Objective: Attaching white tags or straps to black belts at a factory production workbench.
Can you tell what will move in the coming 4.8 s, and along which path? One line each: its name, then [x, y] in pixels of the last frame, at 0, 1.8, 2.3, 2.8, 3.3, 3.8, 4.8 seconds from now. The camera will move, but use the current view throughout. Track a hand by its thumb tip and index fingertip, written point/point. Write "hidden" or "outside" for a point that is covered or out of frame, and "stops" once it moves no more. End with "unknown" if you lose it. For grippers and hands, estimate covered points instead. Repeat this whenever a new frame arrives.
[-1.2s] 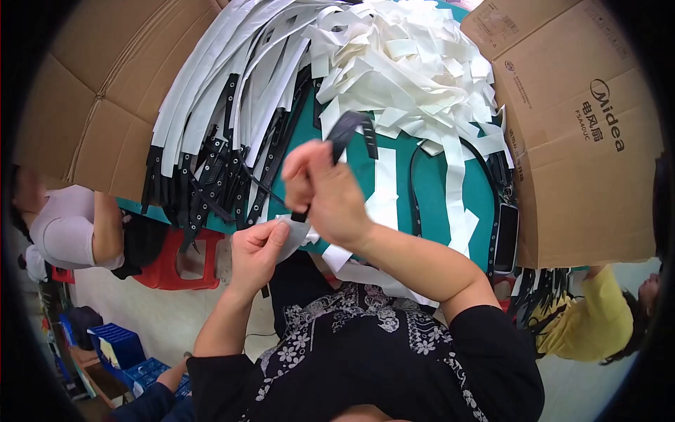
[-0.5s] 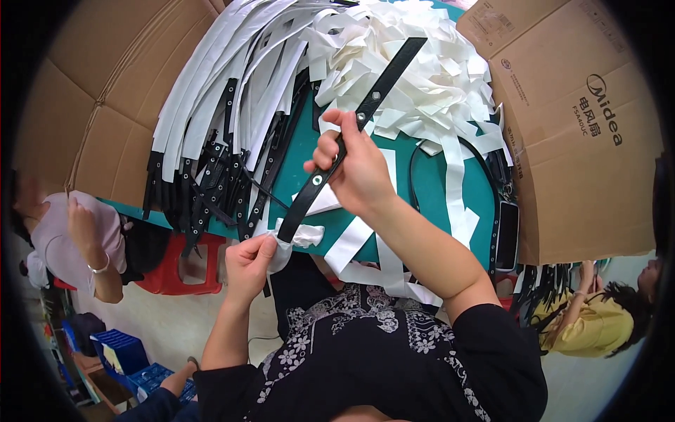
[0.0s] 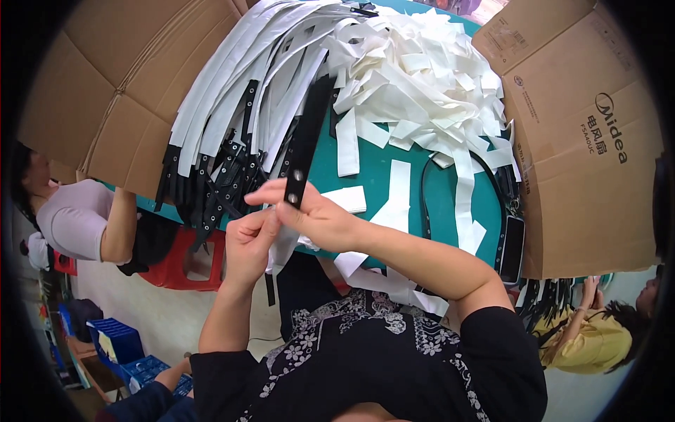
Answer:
black belt with eyelets: [477, 158] [477, 158] [477, 158] [477, 158] [435, 143] [430, 145] [424, 148]
white belt sleeve: [397, 206] [397, 206] [426, 256] [492, 268] [480, 290] [416, 293] [376, 292]
white belt sleeve: [353, 258] [353, 258] [378, 247] [454, 297] [426, 286] [415, 297] [420, 288]
left hand: [277, 216]/[289, 214] [313, 249]/[309, 235] [395, 181]/[391, 176] [424, 265]/[434, 263] [423, 206]/[439, 198] [386, 228]/[386, 229] [340, 252]/[338, 251]
right hand: [276, 210]/[255, 200] [396, 203]/[411, 191] [401, 206]/[413, 189] [541, 230]/[532, 232] [451, 257]/[439, 262] [384, 227]/[368, 228] [388, 214]/[384, 204]

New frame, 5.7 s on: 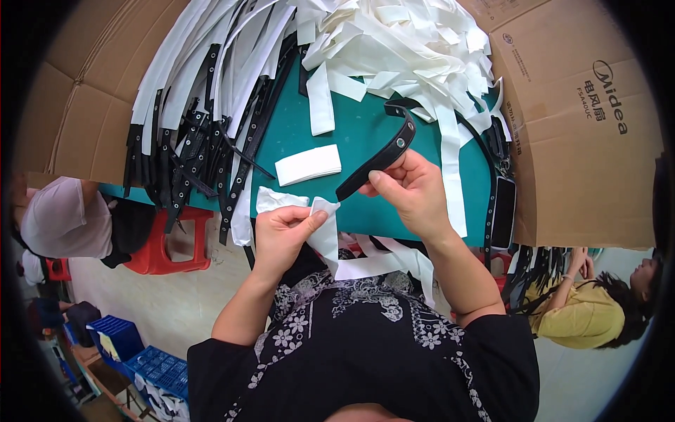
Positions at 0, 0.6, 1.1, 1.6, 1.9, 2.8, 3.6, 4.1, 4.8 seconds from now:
black belt with eyelets: [411, 103] [410, 104] [418, 112] [432, 62] [478, 44] [420, 86] [402, 98] [399, 101] [372, 119]
white belt sleeve: hidden [364, 260] [358, 248] [348, 169] [326, 178] [355, 209] [250, 261] [286, 262] [282, 243]
white belt sleeve: hidden [419, 260] [419, 268] [394, 271] [219, 324] outside [326, 65] stops
right hand: [372, 175]/[368, 165] [349, 198]/[347, 192] [339, 180]/[327, 173] [399, 90]/[393, 83] [464, 44]/[455, 41] [420, 127]/[417, 122] [325, 184]/[324, 176] [348, 178]/[339, 181] [295, 213]/[293, 206]

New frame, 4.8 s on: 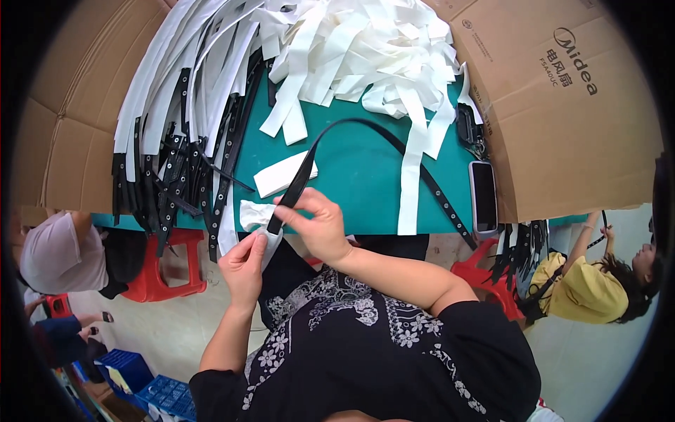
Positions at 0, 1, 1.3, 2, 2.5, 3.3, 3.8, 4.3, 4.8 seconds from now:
black belt with eyelets: [343, 121] [360, 187] [385, 168] [303, 73] [227, 63] [273, 150] [276, 156] [281, 138] [250, 146]
white belt sleeve: [268, 251] [281, 226] [275, 231] [251, 216] [245, 207] [256, 208] [263, 214] [268, 200] [243, 166]
left hand: [262, 237]/[261, 228] [282, 210]/[281, 204] [272, 220]/[270, 215] [246, 198]/[251, 187] [236, 187]/[237, 178] [245, 195]/[245, 187] [253, 205]/[254, 197] [256, 191]/[257, 182] [254, 267]/[249, 243]
right hand: [275, 219]/[273, 213] [283, 199]/[274, 193] [429, 155]/[393, 120] outside outside [270, 156]/[254, 142] [279, 108]/[261, 115] [276, 134]/[248, 137] [248, 94]/[254, 106]

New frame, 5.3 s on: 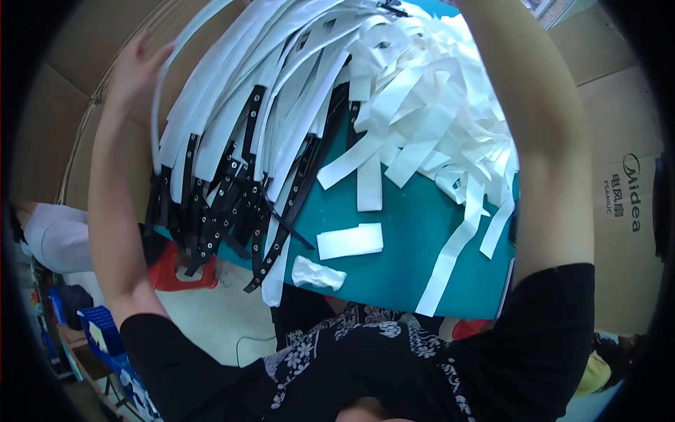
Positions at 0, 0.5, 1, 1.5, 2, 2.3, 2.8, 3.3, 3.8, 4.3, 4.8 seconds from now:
white belt sleeve: [385, 111] [385, 111] [415, 110] [475, 185] [456, 246] [444, 258] [416, 281] [410, 285] [414, 279] [415, 282] [390, 313]
black belt with eyelets: hidden hidden hidden hidden [335, 163] [328, 175] [331, 225] [322, 234] [334, 214] [337, 216] [338, 196]
left hand: [181, 41]/[175, 39] [271, 289]/[255, 282] [310, 278]/[301, 266] [320, 267]/[303, 257] [268, 296]/[258, 284] [270, 294]/[261, 288] [355, 290]/[368, 286] [361, 325]/[360, 321] [363, 329]/[357, 326] [370, 325]/[365, 319] [378, 311]/[372, 306]
right hand: outside [395, 185]/[396, 181] [377, 162]/[376, 159] [459, 237]/[459, 229] [429, 274]/[427, 278] [415, 290]/[415, 295] [376, 313]/[370, 309] [384, 298]/[372, 288] [367, 324]/[369, 312] [366, 325]/[366, 314] [383, 282]/[367, 278]

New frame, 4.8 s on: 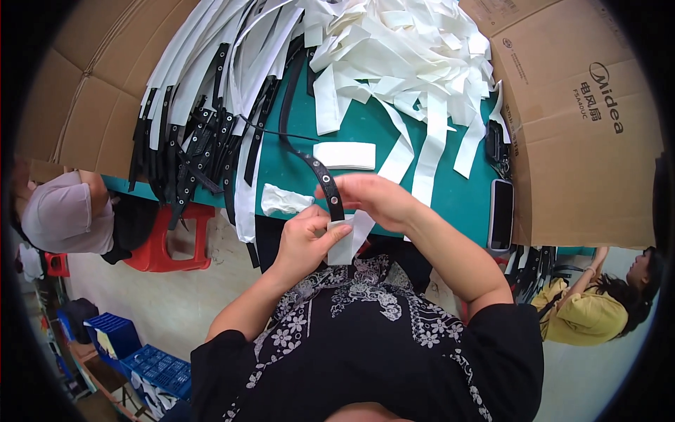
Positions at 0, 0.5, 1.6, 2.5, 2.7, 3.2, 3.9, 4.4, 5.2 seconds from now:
white belt sleeve: [359, 232] [336, 237] [280, 259] [259, 242] [253, 256] [266, 236] [271, 232] [265, 201] [258, 212]
black belt with eyelets: [285, 121] [305, 96] [298, 101] [298, 97] [270, 118] [303, 143] [335, 123] [274, 133] [274, 165]
left hand: [345, 230]/[338, 228] [324, 214]/[322, 213] [297, 215]/[301, 212] [246, 226]/[249, 220] [244, 226]/[247, 217] [252, 224]/[256, 214] [260, 216]/[261, 207] [245, 183]/[245, 179] [237, 193]/[237, 192]
right hand: [338, 190]/[323, 192] [319, 214]/[324, 207] [310, 168]/[305, 165] [261, 159]/[246, 159] [237, 235]/[225, 226] [289, 105]/[263, 122] [338, 77]/[294, 108] [252, 150]/[232, 129] [267, 113]/[236, 112]

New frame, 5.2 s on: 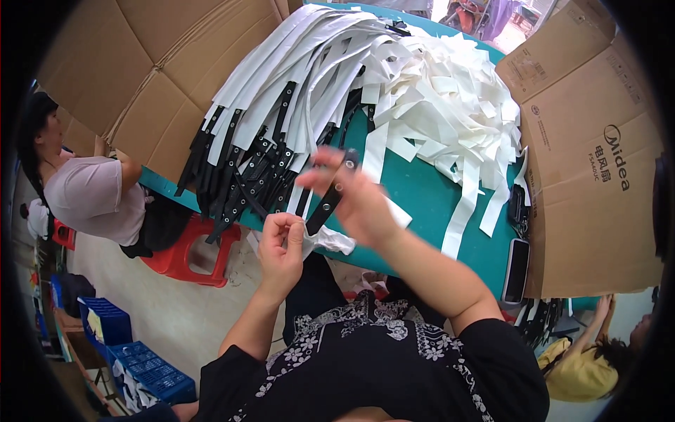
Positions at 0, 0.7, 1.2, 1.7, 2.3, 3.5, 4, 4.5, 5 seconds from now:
white belt sleeve: [307, 245] [304, 250] [302, 232] [308, 132] [314, 87] stops
black belt with eyelets: [327, 206] [335, 188] [318, 183] [302, 121] hidden hidden hidden hidden hidden
white belt sleeve: hidden hidden hidden hidden [424, 115] [445, 121] [452, 130] [347, 189] [298, 173]
left hand: [298, 225]/[297, 224] [292, 226]/[294, 227] [291, 204]/[286, 204] [235, 281]/[232, 272] [340, 200]/[334, 195] [430, 139]/[433, 119] [442, 155]/[458, 157] [369, 283]/[375, 272] [175, 206]/[186, 195]
right hand: [348, 164]/[315, 155] [368, 92]/[331, 95] [298, 190]/[268, 186] outside/[388, 5] [401, 150]/[402, 147] [452, 127]/[452, 130] [431, 103]/[428, 109] [338, 208]/[344, 219] [360, 161]/[374, 160]

